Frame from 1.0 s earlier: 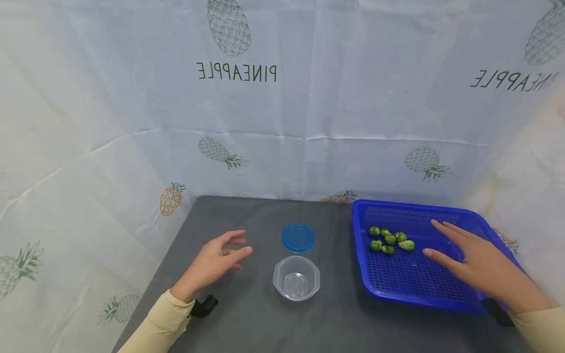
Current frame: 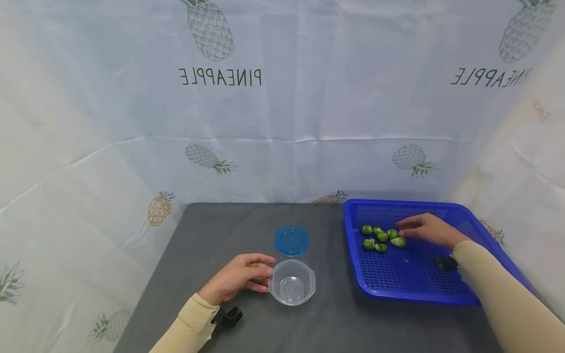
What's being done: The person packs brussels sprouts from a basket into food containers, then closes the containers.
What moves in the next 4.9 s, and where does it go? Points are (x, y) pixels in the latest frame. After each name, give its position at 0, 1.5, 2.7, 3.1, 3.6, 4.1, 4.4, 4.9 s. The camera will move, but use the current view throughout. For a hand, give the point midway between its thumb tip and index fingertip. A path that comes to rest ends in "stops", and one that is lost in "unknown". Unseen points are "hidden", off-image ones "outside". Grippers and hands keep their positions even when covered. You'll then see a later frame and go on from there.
green brussels sprout: (392, 233) (391, 234) (344, 237) (297, 257) (282, 280) (280, 286) (279, 289) (284, 289)
right hand: (401, 232) (395, 234) (347, 240) (298, 260) (280, 285) (279, 292) (278, 294) (315, 263)

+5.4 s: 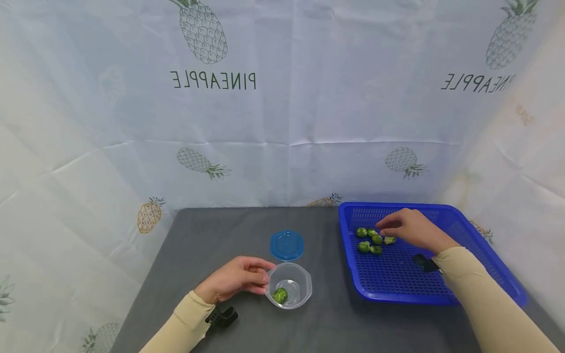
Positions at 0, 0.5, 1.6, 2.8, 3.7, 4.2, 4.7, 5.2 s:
pale green brussels sprout: (389, 239) (390, 238) (388, 238) (376, 231) (299, 257) (290, 276) (287, 284) (286, 284)
right hand: (380, 234) (397, 236) (392, 239) (378, 232) (299, 258) (287, 279) (284, 287) (284, 275)

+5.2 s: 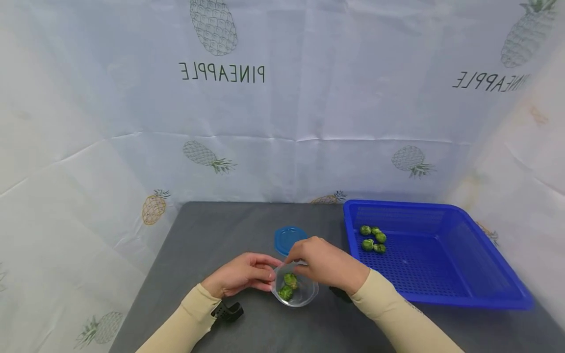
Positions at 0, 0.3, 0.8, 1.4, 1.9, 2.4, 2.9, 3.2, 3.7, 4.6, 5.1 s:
green brussels sprout: (380, 237) (380, 237) (380, 237) (382, 236) (381, 237) (383, 237) (386, 237) (378, 233) (323, 250) (296, 284) (298, 294)
right hand: (290, 271) (325, 246) (381, 230) (388, 237) (383, 239) (384, 240) (387, 240) (377, 236) (323, 253) (293, 290) (293, 301)

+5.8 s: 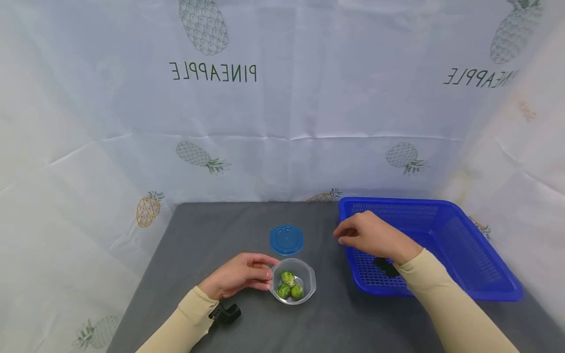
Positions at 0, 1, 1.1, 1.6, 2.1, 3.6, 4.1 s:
small dark green brussels sprout: (375, 245) (375, 245) (375, 245) (375, 244) (374, 244) (355, 228) (314, 252)
right hand: (337, 242) (381, 245) (381, 246) (379, 247) (378, 248) (357, 232) (315, 254)

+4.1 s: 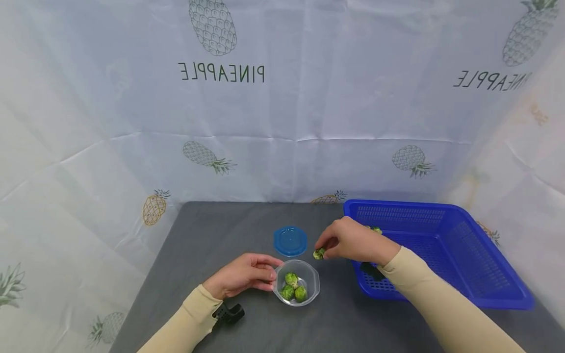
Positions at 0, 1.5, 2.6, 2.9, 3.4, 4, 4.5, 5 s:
small dark green brussels sprout: (319, 254) (305, 278) stops
green brussels sprout: (369, 244) (369, 244) (369, 244) (369, 244) (368, 244) (369, 244) (371, 238) (357, 233)
right hand: (320, 256) (318, 255) (377, 238) (376, 241) (370, 246) (370, 247) (371, 242) (357, 236)

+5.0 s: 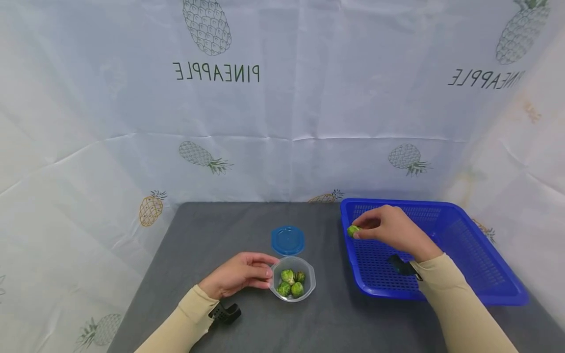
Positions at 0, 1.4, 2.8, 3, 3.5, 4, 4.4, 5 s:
green brussels sprout: (353, 231) (281, 271) stops
right hand: (353, 235) (278, 278) (377, 227) (376, 228) (376, 232) (375, 233) (375, 233) (379, 237)

